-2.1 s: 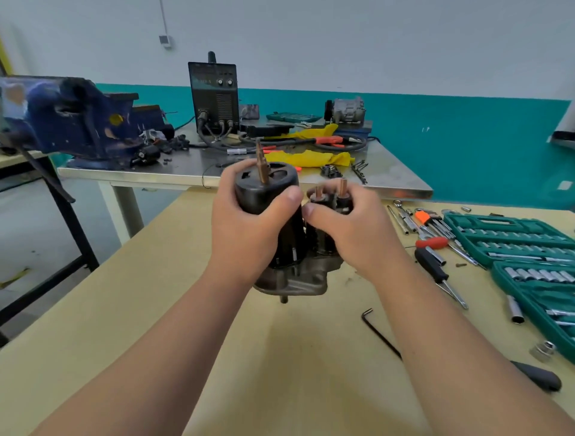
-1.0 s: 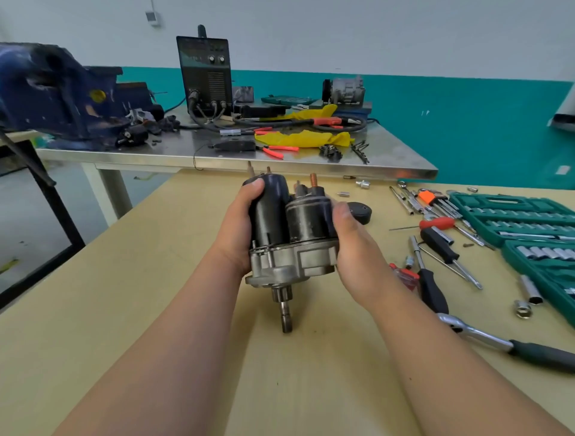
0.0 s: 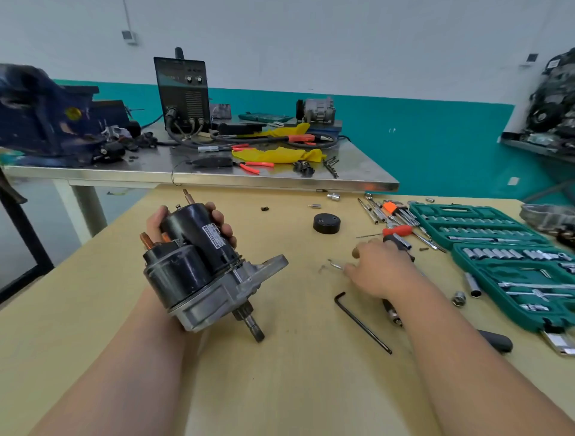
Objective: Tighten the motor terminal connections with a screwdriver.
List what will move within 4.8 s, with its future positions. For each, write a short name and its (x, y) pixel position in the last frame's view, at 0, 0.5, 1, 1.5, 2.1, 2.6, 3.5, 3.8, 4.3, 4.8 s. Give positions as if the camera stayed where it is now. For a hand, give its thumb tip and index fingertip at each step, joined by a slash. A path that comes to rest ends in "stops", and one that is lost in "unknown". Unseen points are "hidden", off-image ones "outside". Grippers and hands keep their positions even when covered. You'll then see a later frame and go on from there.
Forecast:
black and silver starter motor: (205, 272) (217, 272) (214, 267) (214, 270) (214, 272) (209, 268) (227, 275) stops
stubby red and clear screwdriver: (346, 269) (308, 234) (236, 253) (269, 266) (261, 268) (247, 244) (295, 220) (254, 218) (248, 218) (236, 247)
left hand: (171, 206)/(213, 205) (186, 198)/(230, 206) (190, 195)/(240, 204) (193, 195)/(237, 204) (191, 201)/(234, 205) (190, 204)/(229, 212) (203, 196)/(253, 203) (220, 187)/(259, 197) (208, 190)/(247, 202) (215, 187)/(250, 195)
right hand: (344, 262)/(353, 253) (313, 226)/(297, 219) (260, 157)/(262, 212) (272, 191)/(274, 230) (303, 194)/(287, 240) (230, 246)/(233, 235) (292, 186)/(275, 166) (260, 161)/(241, 160) (248, 163)/(234, 156) (237, 173)/(226, 159)

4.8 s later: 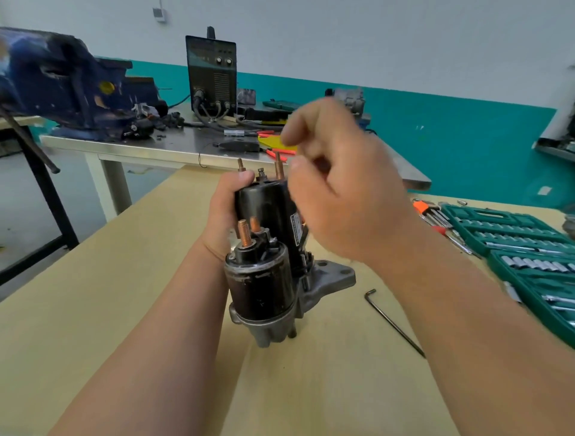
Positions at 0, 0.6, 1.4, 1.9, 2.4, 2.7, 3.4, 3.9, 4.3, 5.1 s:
black and silver starter motor: (272, 263) (266, 267) (256, 264) (286, 255) (327, 297) (321, 326) (319, 325) (317, 320) (312, 324) (310, 325)
stubby red and clear screwdriver: (306, 229) (317, 202) (375, 269) (338, 304) hidden hidden hidden hidden hidden hidden
left hand: (265, 167)/(301, 179) (265, 165)/(310, 180) (243, 181)/(286, 189) (234, 195)/(264, 188) (283, 218)/(264, 201) (326, 329)/(308, 294) (329, 326)/(310, 284) (324, 326)/(300, 272) (315, 326)/(289, 271) (312, 324)/(287, 267)
right hand: (300, 152)/(295, 135) (315, 135)/(306, 111) (362, 234)/(354, 232) (338, 228)/(314, 235) (354, 268)/(354, 238) (339, 269)/(335, 250) (377, 232)/(358, 219) (385, 231)/(354, 252) (351, 253)/(315, 254) (348, 254)/(308, 259)

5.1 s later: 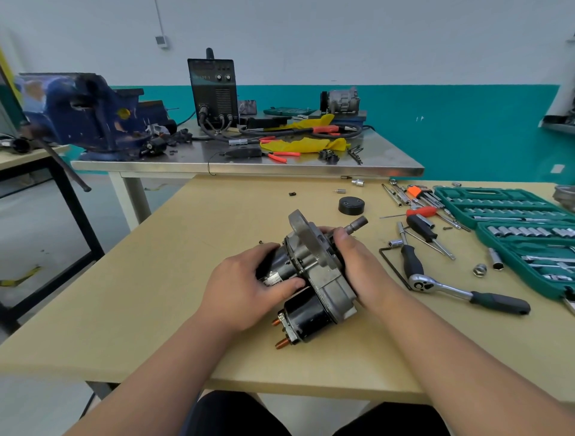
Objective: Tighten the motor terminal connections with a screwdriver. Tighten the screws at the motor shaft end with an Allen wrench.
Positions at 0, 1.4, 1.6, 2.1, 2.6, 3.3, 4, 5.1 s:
black and silver starter motor: (305, 284) (305, 281) (308, 283) (248, 282) (244, 281) (232, 275) (254, 277) (258, 278)
stubby red and clear screwdriver: hidden hidden hidden (329, 261) (345, 249) (307, 294) stops
black L-shaped Allen wrench: (396, 271) (396, 271) (396, 271) hidden hidden (407, 283) (313, 239) (321, 247)
left hand: (305, 279)/(286, 243) (281, 257)/(281, 252) (285, 256)/(287, 254) (232, 252)/(242, 252) (227, 255)/(237, 248) (219, 250)/(223, 240) (241, 246)/(243, 239) (257, 240)/(256, 218)
right hand: (330, 224)/(301, 233) (414, 254)/(412, 248) (402, 252)/(401, 247) (330, 264)/(313, 240) (340, 249)/(337, 240) (380, 244)/(388, 248) (320, 227)/(315, 222) (327, 244)/(325, 242)

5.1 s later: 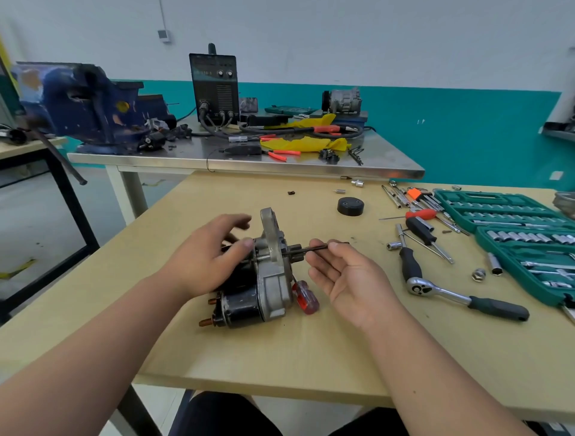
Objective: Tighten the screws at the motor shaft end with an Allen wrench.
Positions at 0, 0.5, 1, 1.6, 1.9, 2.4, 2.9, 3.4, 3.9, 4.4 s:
left hand: (253, 238)/(253, 216) (305, 251)/(300, 251) (303, 253)/(297, 250) (306, 249)/(304, 248) (300, 249)/(300, 251) (298, 250)/(296, 254) (300, 247)/(299, 254) (301, 249)/(299, 257) (299, 252)/(296, 254) (300, 258)/(284, 196)
right hand: (325, 244)/(323, 242) (328, 249)/(323, 259) (338, 233)/(328, 232) (334, 245)/(333, 251) (336, 218)/(334, 246) (337, 238)/(339, 222) (337, 233)/(345, 246) (347, 259)/(345, 240) (332, 225)/(341, 247) (334, 255)/(341, 238)

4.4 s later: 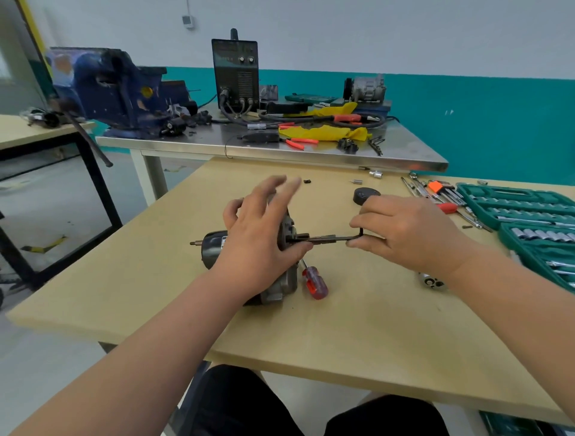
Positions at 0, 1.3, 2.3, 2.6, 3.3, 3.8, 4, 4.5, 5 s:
black and silver starter motor: (258, 258) (249, 257) (252, 254) (252, 254) (259, 252) (285, 266) (287, 267) (301, 255) (304, 253)
black L-shaped Allen wrench: (330, 238) (321, 234) (315, 229) (319, 232) (345, 225) (349, 243) (348, 246) (361, 246) (362, 247)
left hand: (309, 243)/(297, 181) (260, 262)/(236, 214) (261, 262)/(238, 214) (262, 260)/(237, 215) (270, 251)/(238, 217) (280, 268)/(255, 239) (284, 270)/(259, 257) (294, 254)/(273, 246) (296, 268)/(268, 232)
right hand: (344, 242)/(352, 226) (337, 230)/(337, 233) (333, 219)/(338, 236) (334, 217)/(338, 245) (368, 216)/(358, 237) (370, 227)/(363, 245) (364, 239)/(359, 248) (380, 242)/(375, 249) (340, 230)/(349, 215)

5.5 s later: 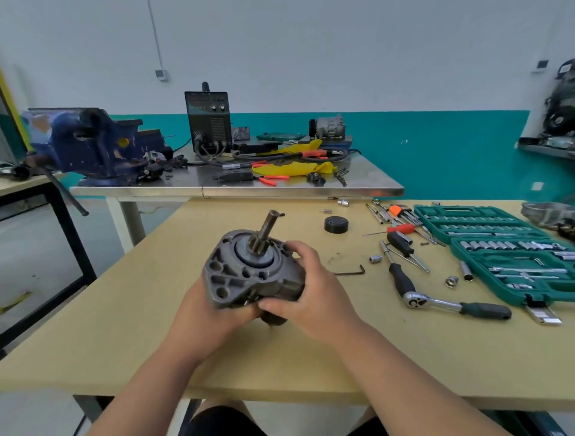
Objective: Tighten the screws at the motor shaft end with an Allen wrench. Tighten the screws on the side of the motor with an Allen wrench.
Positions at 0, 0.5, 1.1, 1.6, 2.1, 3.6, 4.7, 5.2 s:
black and silver starter motor: (254, 270) (191, 260) (190, 262) (186, 259) (187, 267) (228, 260) (262, 256) (264, 263)
small black screw: hidden (255, 263) (240, 247) (256, 304) (243, 295) hidden (307, 260) (310, 267)
black-handled screwdriver: (405, 250) (405, 250) (405, 250) (405, 250) (405, 250) (405, 250) (399, 242) (391, 224)
left hand: (268, 303)/(261, 267) (195, 286)/(177, 258) (193, 291)/(168, 257) (191, 287)/(171, 257) (193, 293)/(166, 258) (232, 287)/(213, 257) (263, 282)/(244, 253) (266, 288)/(255, 258)
right hand: (256, 308)/(280, 241) (273, 253)/(276, 254) (253, 238)/(249, 237) (250, 261)/(252, 267) (244, 288)/(256, 297) (271, 249)/(265, 244) (404, 255)/(403, 245) (388, 225)/(386, 235)

